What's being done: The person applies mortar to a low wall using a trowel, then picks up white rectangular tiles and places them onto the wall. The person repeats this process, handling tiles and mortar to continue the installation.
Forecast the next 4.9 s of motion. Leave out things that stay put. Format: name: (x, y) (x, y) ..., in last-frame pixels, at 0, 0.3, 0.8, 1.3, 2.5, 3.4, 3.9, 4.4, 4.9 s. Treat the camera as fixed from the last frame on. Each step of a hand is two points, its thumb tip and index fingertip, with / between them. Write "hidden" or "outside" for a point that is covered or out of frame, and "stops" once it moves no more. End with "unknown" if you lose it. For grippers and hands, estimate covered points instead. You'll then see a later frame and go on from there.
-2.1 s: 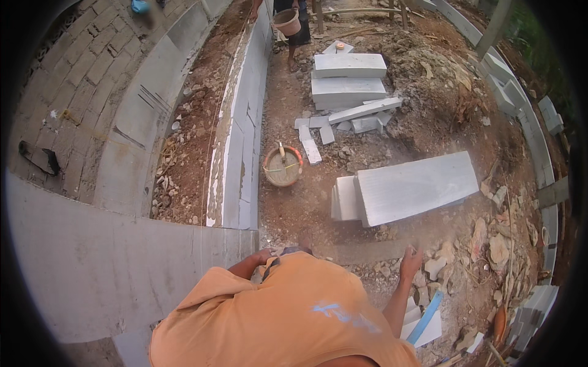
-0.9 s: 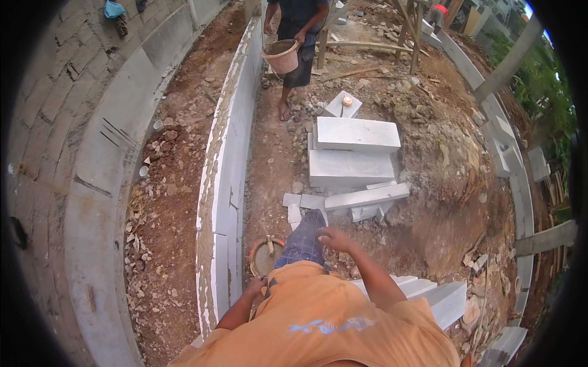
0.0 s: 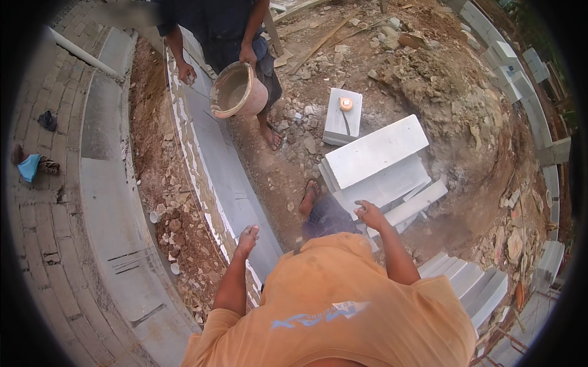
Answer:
orange tape measure: (345, 104) (345, 104) (343, 105) (380, 140) (367, 97) stops
short white block: (343, 117) (343, 117) (343, 117) (343, 117) (299, 131) (369, 224) (355, 205) (355, 208) (360, 209)
wooden-handled trowel: (336, 295) (336, 295) (336, 295) (336, 295) (336, 295) (336, 295) (336, 297) (341, 305) (362, 261)
left hand: (257, 227)/(256, 226) (253, 190)/(249, 187) (254, 159)/(250, 161) (299, 132)/(299, 132) (290, 113)/(287, 126) (363, 172)/(354, 181) (373, 164)/(360, 153) (364, 163)/(350, 150) (361, 168)/(349, 169)
right hand: (355, 211)/(357, 203) (339, 159)/(345, 156) (338, 112)/(349, 104) (374, 142)/(389, 140) (304, 140)/(306, 150) (370, 238)/(365, 233) (335, 290)/(328, 293) (326, 299)/(324, 299) (333, 277)/(344, 278)

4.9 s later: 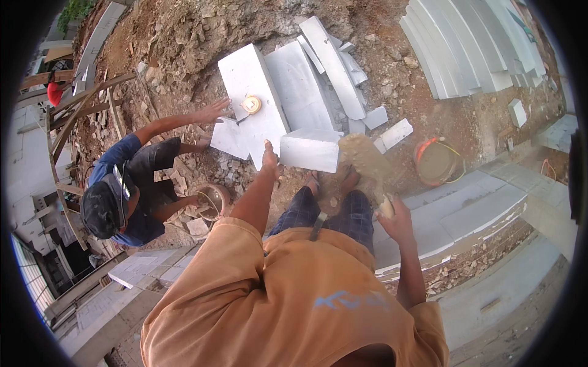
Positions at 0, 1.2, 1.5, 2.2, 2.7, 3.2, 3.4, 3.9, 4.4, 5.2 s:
wooden-handled trowel: (369, 170) (317, 162) (336, 180) (295, 156) (352, 145) (364, 160) (339, 164) (292, 175) (432, 174) (428, 159)
left hand: (266, 140)/(272, 147) (257, 187)/(260, 185) (259, 188)/(260, 185) (255, 192)/(256, 189) (256, 189)/(257, 186) (261, 188)/(261, 182) (262, 189)/(262, 184) (259, 189)/(258, 183) (263, 169)/(263, 169) (257, 145)/(276, 144)
right hand: (379, 211)/(387, 196) (321, 202)/(331, 191) (323, 213)/(326, 213) (291, 189)/(298, 190) (339, 177)/(342, 180) (357, 195)/(356, 197) (337, 203)/(341, 202) (305, 211)/(316, 196) (418, 194)/(420, 199) (333, 166)/(336, 135)

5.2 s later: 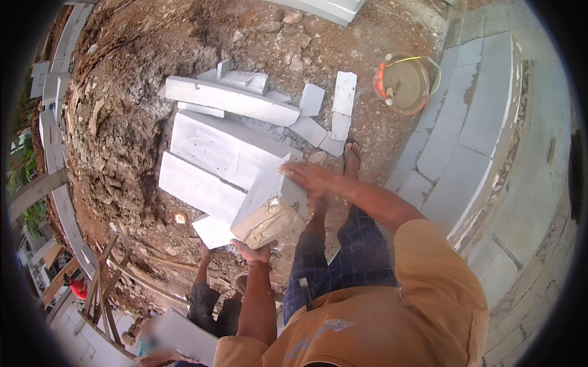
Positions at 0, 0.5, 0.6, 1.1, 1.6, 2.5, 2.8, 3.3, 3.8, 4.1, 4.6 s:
short white block: (269, 206) (369, 274) (484, 305) hidden (546, 81) (540, 61) (541, 63) stops
left hand: (228, 239)/(243, 220) (214, 212)/(278, 182) (276, 198)/(362, 156) (257, 177)/(256, 178) (270, 193)/(259, 186) (388, 98)/(366, 97) (514, 64)/(496, 55) (541, 82)/(527, 65) (536, 85)/(524, 69) (540, 87)/(522, 64) (539, 85)/(521, 63)
right hand: (307, 197)/(280, 169) (380, 284)/(435, 206) (461, 299)/(529, 224) unknown

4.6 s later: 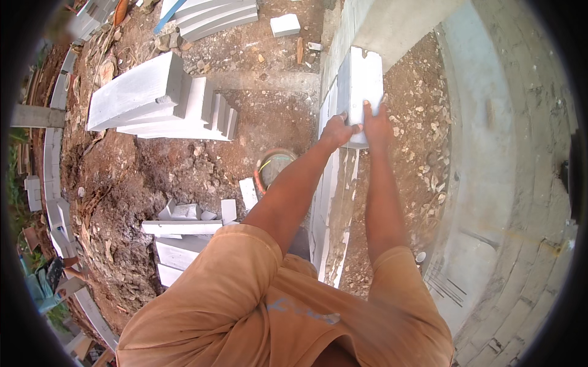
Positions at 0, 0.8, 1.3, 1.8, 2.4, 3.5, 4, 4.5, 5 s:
short white block: (360, 94) (360, 94) (355, 101) (349, 104) stops
wooden-handled trowel: (272, 186) (272, 186) (272, 186) (272, 186) (272, 186) (275, 182) (240, 219) (129, 276) (140, 296)
long white block: (179, 254) (179, 254) (179, 254) (200, 261) (197, 265) (162, 290) (152, 280) (149, 282) (147, 283)
left hand: (360, 129)/(340, 115) (367, 132)/(348, 116) (210, 272)/(209, 274) (234, 287)/(247, 284) (232, 297)/(243, 291) (140, 319)/(142, 322) (158, 302)/(139, 306) (161, 300)/(146, 304) (161, 301)/(146, 303)
right hand: (365, 104)/(382, 107) (367, 85)/(378, 71) (311, 104)/(321, 91) (231, 246)/(239, 244) (225, 255)/(237, 254) (282, 189)/(286, 194) (263, 242)/(263, 234) (141, 269)/(131, 264) (142, 281)/(137, 283)

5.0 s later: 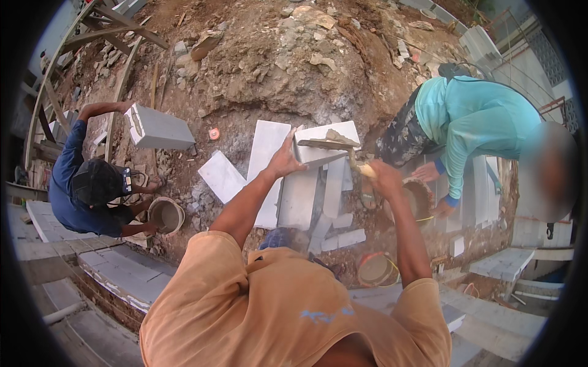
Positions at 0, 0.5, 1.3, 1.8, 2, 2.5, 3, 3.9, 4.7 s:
wooden-handled trowel: (334, 147) (340, 136) (319, 160) (355, 161) (311, 164) (366, 247) (385, 278) (374, 258) hidden
long white block: (325, 145) (325, 143) (325, 138) (317, 142) (326, 141) (308, 143) (299, 138) (273, 151) (273, 206)
left hand: (308, 169)/(292, 128) (309, 169)/(294, 130) (305, 164)/(292, 127) (306, 165)/(293, 124) (305, 160)/(292, 123) (296, 155)/(281, 121) (291, 151)/(275, 117) (234, 173)/(219, 146) (231, 175)/(219, 154)
right hand: (373, 175)/(371, 165) (374, 171)/(375, 159) (337, 193)/(331, 203) (358, 193)/(348, 199) (316, 208)/(311, 214) (332, 288)/(329, 292) (371, 289)/(368, 292) (328, 173)/(323, 178) (320, 246)/(314, 249)

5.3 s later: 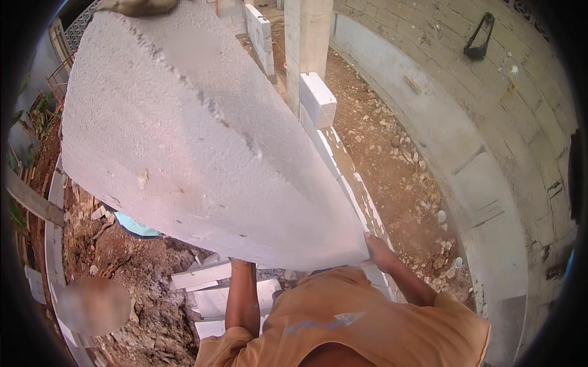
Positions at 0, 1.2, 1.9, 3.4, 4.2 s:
long white block: (202, 147) (382, 174) (356, 172) (354, 163) (350, 165)
left hand: (233, 220)/(226, 207) (356, 192)/(355, 193) (350, 187)/(345, 197) (339, 178)/(338, 189) (342, 172)/(336, 182)
right hand: (367, 236)/(359, 238) (389, 174)/(393, 151) (353, 172)/(354, 144) (348, 149)/(361, 136) (367, 170)/(377, 168)

